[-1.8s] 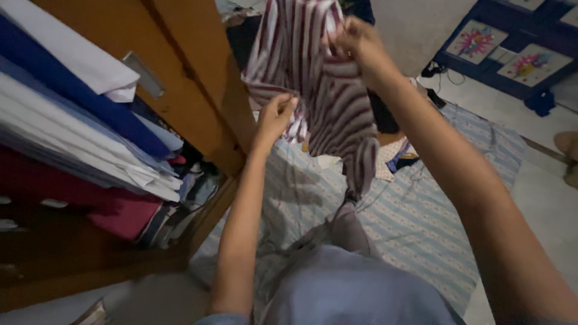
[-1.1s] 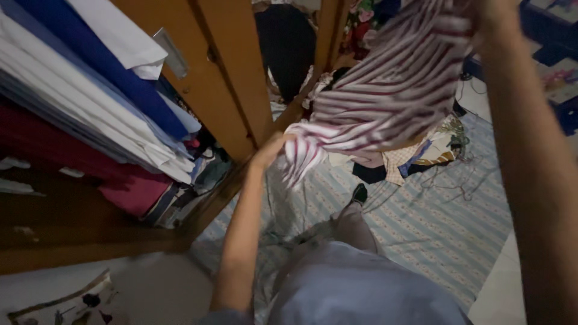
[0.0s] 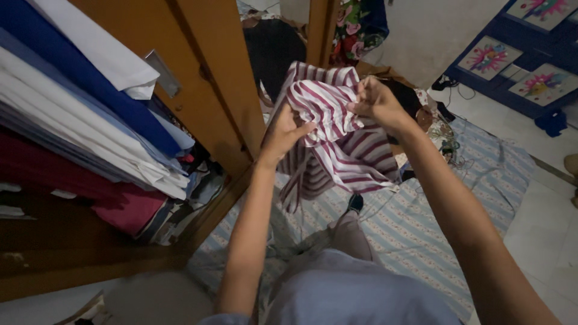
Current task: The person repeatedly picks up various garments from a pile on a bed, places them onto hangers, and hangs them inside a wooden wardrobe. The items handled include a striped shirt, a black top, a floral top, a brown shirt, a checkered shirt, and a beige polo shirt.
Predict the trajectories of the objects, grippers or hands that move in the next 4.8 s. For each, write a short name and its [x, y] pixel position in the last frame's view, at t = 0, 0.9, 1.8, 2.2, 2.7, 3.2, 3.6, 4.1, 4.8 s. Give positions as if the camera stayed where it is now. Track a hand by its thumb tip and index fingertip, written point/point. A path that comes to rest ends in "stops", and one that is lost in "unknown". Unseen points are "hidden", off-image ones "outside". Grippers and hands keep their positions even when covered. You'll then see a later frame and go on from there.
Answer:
maroon and white striped shirt on hanger: [334, 135] [341, 131] [373, 93] [348, 128] [327, 139] [327, 129] [343, 127] [346, 130] [171, 178]
left hand: [316, 126]/[308, 94] [315, 137]/[313, 110] [285, 128]/[288, 135] [312, 118]/[315, 109] [315, 133]/[307, 101] [288, 127]/[279, 87] [269, 135]/[261, 113] [298, 104]/[287, 93] [54, 209]/[55, 216]
right hand: [347, 107]/[361, 96] [342, 92]/[353, 89] unknown

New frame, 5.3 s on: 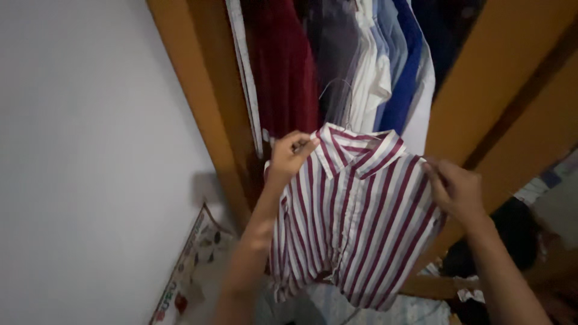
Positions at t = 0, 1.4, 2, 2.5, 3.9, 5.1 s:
maroon and white striped shirt on hanger: [352, 212] [313, 90] [318, 121] stops
left hand: [317, 139]/[314, 139] [284, 127]/[280, 112] [302, 161]/[302, 152] [366, 231]/[369, 229] outside outside
right hand: [425, 168]/[426, 163] [337, 21]/[337, 15] [328, 91]/[335, 69] [366, 271]/[376, 262] outside outside

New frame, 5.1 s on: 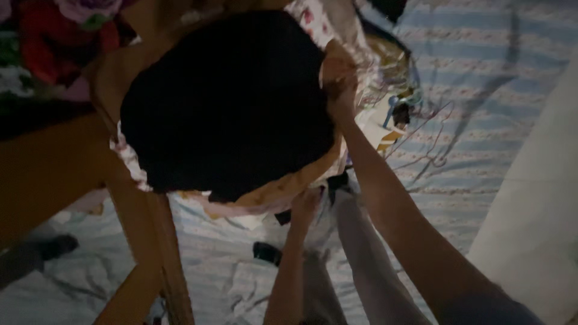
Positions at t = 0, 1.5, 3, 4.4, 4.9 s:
black top on red hanger: [230, 104] outside outside outside outside
left hand: [315, 194]/[315, 192] outside unknown
right hand: [324, 91]/[335, 79] outside unknown

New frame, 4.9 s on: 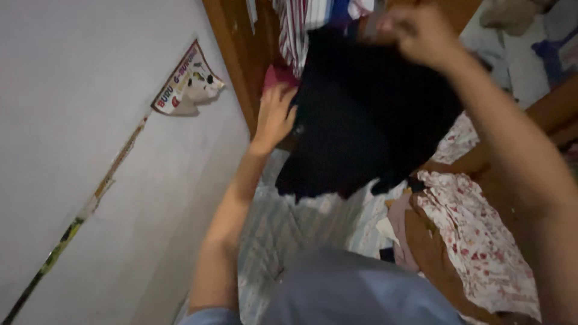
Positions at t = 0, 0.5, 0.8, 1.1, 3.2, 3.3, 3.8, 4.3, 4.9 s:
black top on red hanger: [366, 113] [363, 80] [355, 82] [392, 85] outside outside outside outside hidden
left hand: [295, 108]/[295, 88] [299, 127]/[284, 110] [304, 126]/[274, 113] [277, 174]/[264, 162] [234, 68]/[224, 53] [243, 71]/[228, 62] [297, 76]/[304, 76] [352, 183]/[354, 187] [393, 269]/[392, 273]
right hand: [400, 15]/[397, 15] outside outside outside outside outside [286, 91]/[284, 86] [369, 207]/[366, 204] outside/[392, 316]

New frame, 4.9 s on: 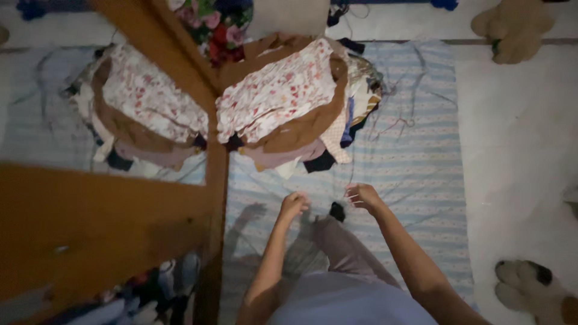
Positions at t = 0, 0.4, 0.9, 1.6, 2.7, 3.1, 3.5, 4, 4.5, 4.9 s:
white floral top on wire hanger: [275, 92] [275, 92] [275, 92] [268, 80] [282, 108] [418, 69] [456, 43] [394, 70] [301, 87] [267, 128]
left hand: [306, 193]/[309, 192] [318, 160]/[319, 160] [325, 114]/[324, 109] [333, 76]/[325, 77] [340, 125]/[340, 123] [364, 18]/outside [339, 4]/outside [307, 33]/[316, 31] [234, 51]/[227, 64] [179, 147]/[164, 153]
right hand: [352, 186]/[345, 188] [367, 150]/[362, 150] [362, 130]/[357, 127] [350, 143]/[345, 144] [349, 106]/[348, 105] [540, 0]/[546, 20] unknown

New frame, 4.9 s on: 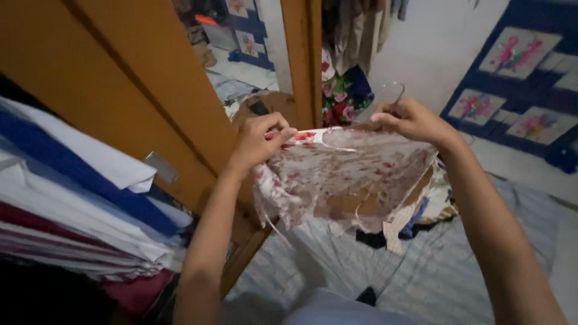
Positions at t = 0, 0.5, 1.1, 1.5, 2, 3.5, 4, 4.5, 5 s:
maroon and white striped shirt on hanger: [68, 257] [68, 257] [68, 257] [68, 257] [68, 257] [68, 257] outside outside outside
white floral top on wire hanger: [343, 173] [309, 214] [287, 243] [264, 235] [247, 225] [178, 268] [203, 249] [193, 218] [179, 249]
plain maroon shirt: [54, 219] [54, 219] [54, 219] [54, 219] [54, 219] [54, 219] outside outside outside
left hand: [294, 131]/[283, 131] [317, 151]/[312, 137] [294, 156]/[294, 151] [256, 146]/[257, 142] [179, 138]/[180, 135] outside outside outside outside
right hand: [377, 115]/[377, 121] [326, 131]/[331, 139] [375, 202]/[367, 209] [365, 161]/[372, 172] [302, 139]/[319, 131] [181, 160]/[160, 153] [213, 145]/[197, 138] [206, 123]/[195, 119] [168, 152]/[158, 142]

